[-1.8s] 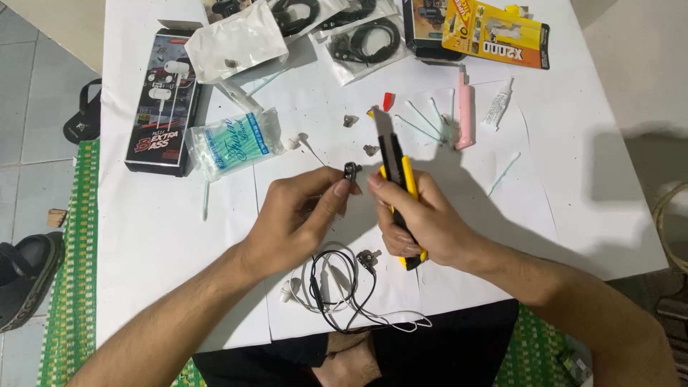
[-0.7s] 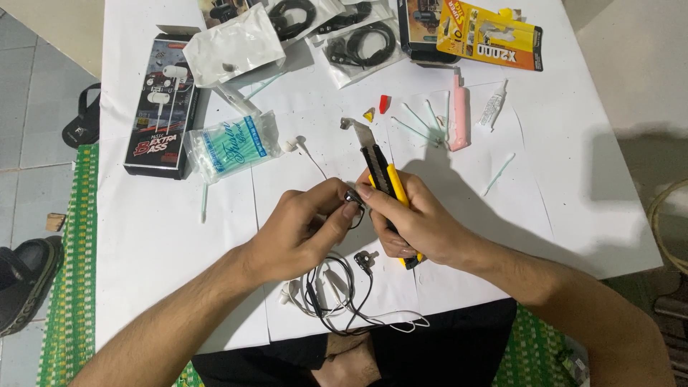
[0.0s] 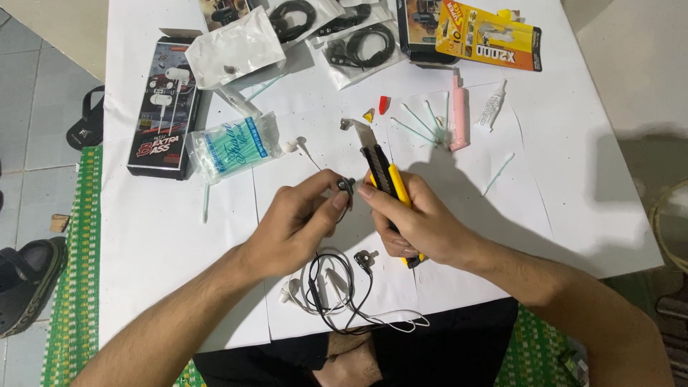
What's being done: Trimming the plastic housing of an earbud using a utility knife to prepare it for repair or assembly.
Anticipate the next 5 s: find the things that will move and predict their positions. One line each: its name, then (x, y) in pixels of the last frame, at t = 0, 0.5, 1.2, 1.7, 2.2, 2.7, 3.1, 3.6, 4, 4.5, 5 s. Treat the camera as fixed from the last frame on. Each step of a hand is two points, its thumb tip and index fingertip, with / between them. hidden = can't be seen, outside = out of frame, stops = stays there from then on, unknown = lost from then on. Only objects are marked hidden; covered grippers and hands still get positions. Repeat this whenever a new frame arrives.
yellow and black utility knife: (390, 196) (376, 212) (375, 211) (377, 214) stops
black wired earbud: (345, 186) (331, 173) (328, 173) (330, 175) (330, 179) (330, 180) (331, 182) (329, 178) stops
left hand: (341, 198)/(349, 209) (328, 187)/(341, 192) (324, 183)/(341, 193) (327, 186)/(338, 200) (324, 194)/(336, 202) (328, 196)/(329, 201) (323, 195)/(320, 201) (321, 191)/(324, 194) (318, 185)/(324, 185) (320, 182)/(339, 191) (324, 182)/(343, 205)
right hand: (362, 189)/(372, 214) (346, 211)/(388, 251) (351, 216)/(371, 239) (355, 220)/(368, 236) (357, 227)/(368, 239) (354, 222)/(374, 243) (349, 226)/(379, 251) (346, 221)/(386, 259) (349, 219)/(385, 253) (352, 218)/(378, 250) (357, 220)/(376, 243)

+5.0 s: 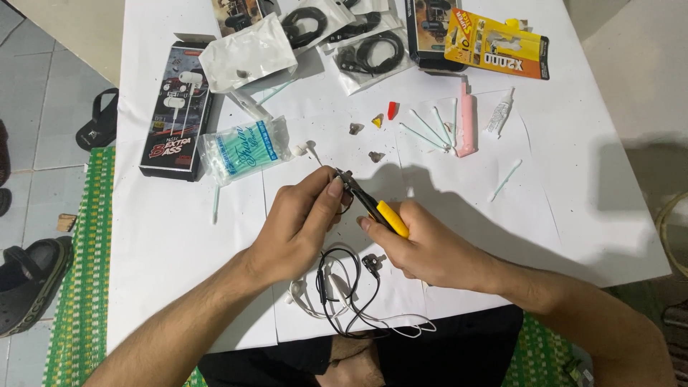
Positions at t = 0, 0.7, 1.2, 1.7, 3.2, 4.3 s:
left hand: (335, 183)/(353, 206) (330, 182)/(352, 212) (325, 182)/(348, 209) (333, 197)/(348, 213) (326, 188)/(346, 198) (342, 179)/(360, 188)

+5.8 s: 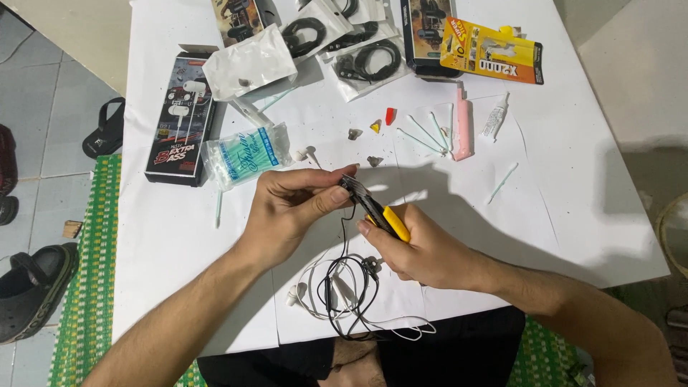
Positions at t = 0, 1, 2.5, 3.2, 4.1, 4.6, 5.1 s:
left hand: (347, 191)/(350, 173) (350, 198)/(351, 180) (353, 192)/(349, 186) (350, 200)/(348, 189) (348, 179)/(345, 178) (345, 169)/(342, 174) (352, 180)/(350, 181)
right hand: (360, 226)/(380, 253) (357, 223)/(400, 268) (362, 224)/(384, 261) (359, 227)/(384, 260) (363, 222)/(381, 255) stops

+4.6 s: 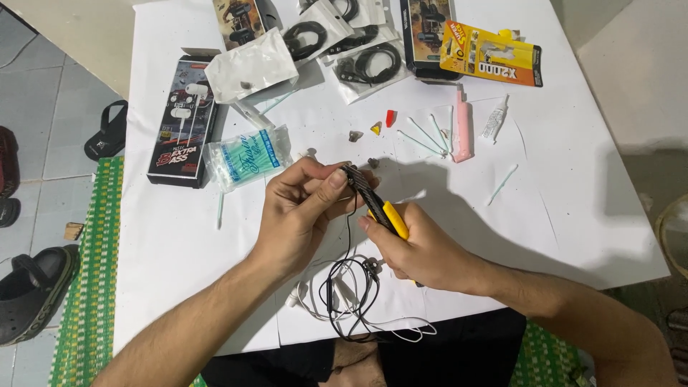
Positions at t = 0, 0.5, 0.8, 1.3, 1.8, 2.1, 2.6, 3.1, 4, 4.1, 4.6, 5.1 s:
black wired earbud: (346, 173) (350, 180) (349, 181) (352, 188) (354, 196) (353, 192) (348, 180) (351, 186) (349, 190) (354, 194) (354, 197) (348, 178)
left hand: (346, 170)/(344, 176) (353, 181)/(351, 183) (350, 185)/(348, 184) (355, 198)/(349, 191) (356, 206)/(349, 201) (354, 201)/(350, 188) (348, 186)/(347, 177) (355, 193)/(350, 188) (351, 201)/(345, 197) (357, 205)/(350, 199) (354, 207)/(349, 199) (349, 184)/(350, 170)
right hand: (361, 223)/(376, 247) (364, 225)/(379, 251) (362, 228)/(377, 252) (362, 228)/(379, 255) (361, 231)/(379, 259) (362, 228)/(380, 255) (365, 228)/(381, 257) (363, 234)/(376, 259) (362, 233)/(378, 260) (362, 233)/(380, 262) (361, 231)/(383, 262) (361, 223)/(386, 257)

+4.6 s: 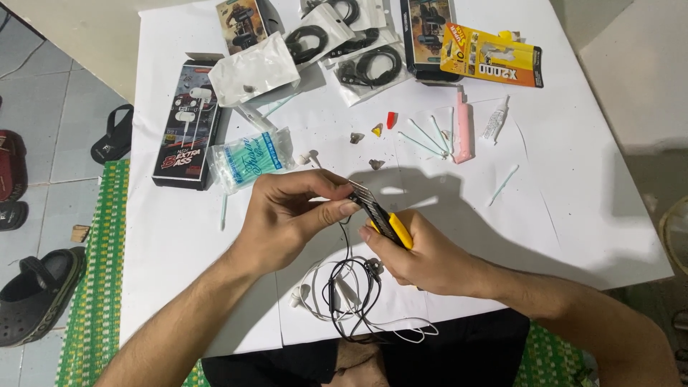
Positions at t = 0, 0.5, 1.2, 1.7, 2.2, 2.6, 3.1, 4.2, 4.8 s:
black wired earbud: (354, 198) (348, 180) (353, 184) (351, 187) (353, 194) (350, 190) (347, 183) (352, 183) (354, 195)
left hand: (353, 208)/(349, 200) (349, 186)/(350, 172) (355, 189)/(351, 190) (354, 196)/(350, 191) (356, 202)/(353, 196) (352, 197)/(351, 181) (345, 189)/(346, 180) (355, 190)/(351, 189) (358, 200)/(351, 197)

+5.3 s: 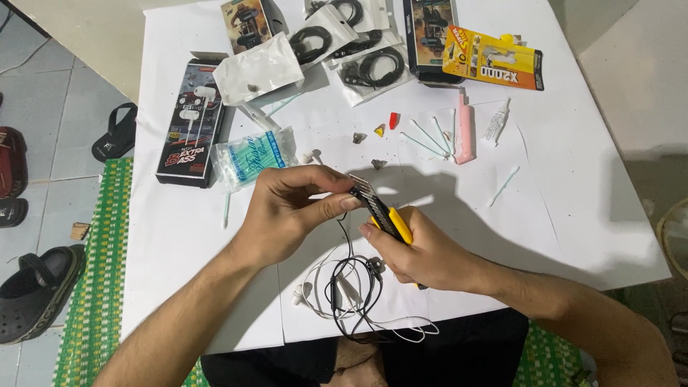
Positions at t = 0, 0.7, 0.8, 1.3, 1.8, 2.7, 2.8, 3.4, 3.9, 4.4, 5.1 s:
black wired earbud: (355, 192) (349, 177) (350, 178) (352, 182) (355, 189) (346, 176) (345, 177) (347, 177) (353, 184) (353, 188) (350, 177)
left hand: (356, 203)/(352, 192) (354, 180)/(355, 177) (357, 183)/(357, 182) (358, 190)/(353, 189) (360, 198)/(356, 190) (347, 180)/(347, 182) (348, 183)/(346, 183) (351, 182)/(349, 186) (356, 193)/(349, 190) (355, 198)/(352, 189) (349, 184)/(347, 185)

